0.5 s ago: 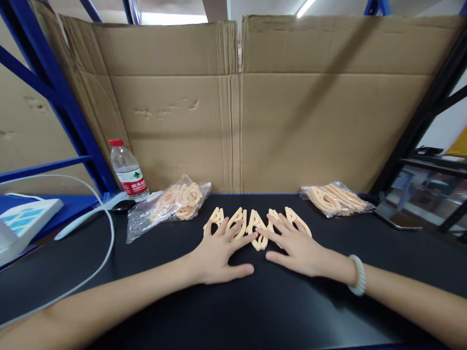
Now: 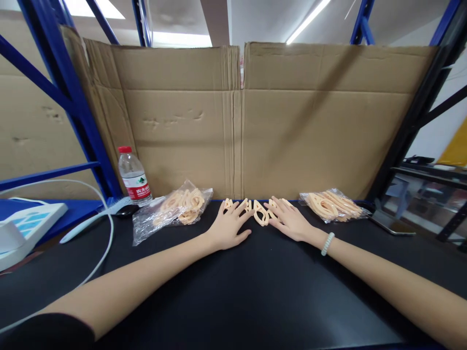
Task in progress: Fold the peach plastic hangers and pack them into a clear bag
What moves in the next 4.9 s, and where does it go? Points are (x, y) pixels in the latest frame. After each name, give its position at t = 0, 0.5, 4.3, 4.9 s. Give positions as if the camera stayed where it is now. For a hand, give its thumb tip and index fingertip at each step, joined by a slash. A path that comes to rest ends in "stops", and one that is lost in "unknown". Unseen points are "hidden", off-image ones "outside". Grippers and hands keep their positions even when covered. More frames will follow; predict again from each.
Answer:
peach folding hanger: (287, 205) (290, 207) (290, 207) (297, 225)
clear plastic bag: (157, 217) (158, 214) (268, 257) (270, 261)
left hand: (250, 231)/(255, 212) (199, 209)/(194, 192) (244, 280)/(261, 288) (247, 284)/(262, 291)
right hand: (269, 221)/(264, 205) (275, 227)/(271, 225) unknown

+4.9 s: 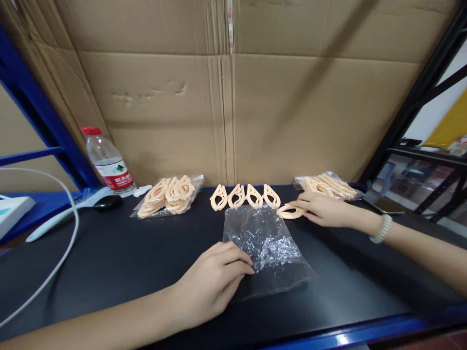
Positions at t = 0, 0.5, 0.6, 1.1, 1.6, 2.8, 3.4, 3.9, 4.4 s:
peach folding hanger: (292, 210) (312, 248) (315, 254) (331, 267) (332, 266) (288, 284) (274, 229) stops
left hand: (240, 274)/(256, 280) (245, 280)/(262, 277) (245, 280)/(264, 275) (245, 279)/(266, 271) (248, 276)/(268, 268) (245, 282)/(271, 261) (244, 286)/(271, 262) (244, 285)/(272, 262) (243, 289)/(270, 262)
right hand: (304, 210)/(289, 206) (350, 291)/(325, 259) (357, 307)/(331, 268) (369, 317)/(343, 272) (383, 324)/(355, 292) (325, 349)/(288, 321) (281, 265)/(272, 247) (279, 189)/(268, 191) (284, 198)/(276, 198)

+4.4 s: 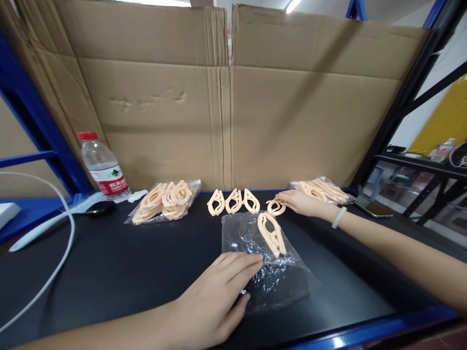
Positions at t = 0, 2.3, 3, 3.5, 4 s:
peach folding hanger: (251, 201) (251, 201) (251, 201) (252, 202) (267, 203)
peach folding hanger: (276, 206) hidden (248, 234) (253, 236) (253, 236)

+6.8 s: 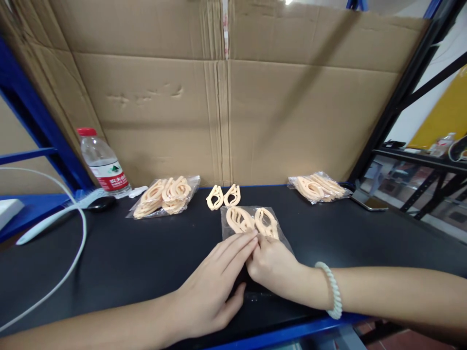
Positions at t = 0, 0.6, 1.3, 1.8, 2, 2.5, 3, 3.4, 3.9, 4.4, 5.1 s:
peach folding hanger: (215, 198) (215, 198) (215, 198) (215, 198) (215, 198) (215, 198) (215, 198) (215, 198) (215, 198) (216, 196) (301, 230)
peach folding hanger: (232, 196) (232, 196) (231, 199) (266, 201) (290, 224) (319, 281) (275, 281) (255, 221) stops
clear plastic bag: (254, 241) (251, 242) (258, 252) (256, 249) (258, 247) (256, 247) (256, 246) (251, 239) (257, 250) stops
left hand: (237, 282)/(260, 244) (237, 281)/(261, 245) (234, 290)/(260, 247) (235, 286)/(261, 246) (238, 281)/(262, 245) (241, 279)/(264, 245) (239, 279)/(262, 244) (235, 282)/(262, 246) (236, 287)/(259, 249) (234, 276)/(257, 254) (233, 269)/(255, 244)
right hand: (251, 250)/(245, 242) (246, 258)/(240, 253) (247, 192)/(228, 191) (279, 205)/(273, 204) (305, 236)/(306, 236) outside/(347, 319) (311, 321)/(278, 305) (263, 249)/(255, 234) (247, 195)/(239, 193) (227, 193)/(215, 193) (340, 237)/(322, 225)

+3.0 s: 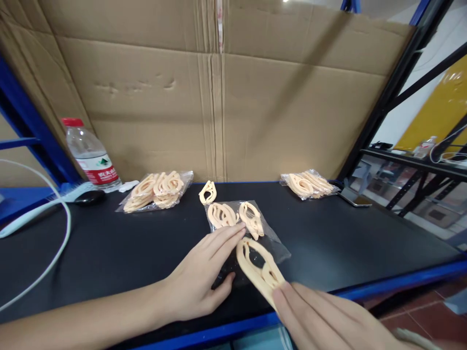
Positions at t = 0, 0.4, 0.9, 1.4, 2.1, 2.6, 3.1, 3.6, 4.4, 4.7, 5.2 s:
peach folding hanger: (208, 193) (208, 193) (208, 193) (208, 193) (285, 221) (243, 237) (237, 217) (237, 217) (235, 216) stops
peach folding hanger: (261, 270) (246, 216) (243, 215) (243, 215) (243, 215) (243, 215) hidden hidden hidden hidden hidden
clear plastic bag: (244, 238) (239, 232) (244, 242) (244, 241) (243, 241) (239, 239) (238, 241) (240, 240) (236, 223) stops
left hand: (227, 270)/(250, 236) (223, 273)/(249, 237) (224, 277)/(247, 241) (222, 267)/(245, 245) (221, 260)/(243, 236) (221, 261)/(241, 228) (212, 264)/(235, 243) (210, 267)/(211, 278) (207, 238)/(209, 244) (209, 247)/(216, 245) (203, 239)/(207, 247)
right hand: (292, 304)/(262, 292) (252, 242)/(245, 228) (238, 190)/(230, 188) (220, 190)/(207, 189) (321, 227)/(305, 217) (243, 283)/(231, 267) (259, 250)/(243, 235) (276, 250)/(272, 252) (263, 225)/(261, 226) (266, 236)/(256, 231) (271, 222)/(264, 228)

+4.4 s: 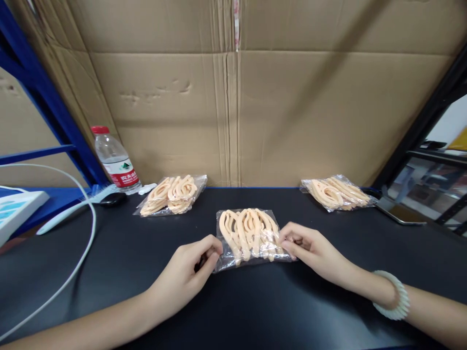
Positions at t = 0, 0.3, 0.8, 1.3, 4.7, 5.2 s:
clear plastic bag: (250, 239) (250, 238) (248, 238) (221, 203) (180, 182) (180, 182)
left hand: (218, 253)/(219, 260) (219, 264)/(227, 262) (213, 256)/(218, 264) (183, 180)/(190, 190) (244, 274)/(255, 269) (243, 273)/(255, 269)
right hand: (282, 243)/(279, 242) (285, 256)/(273, 248) (292, 240)/(283, 247) (242, 169)/(237, 175) unknown

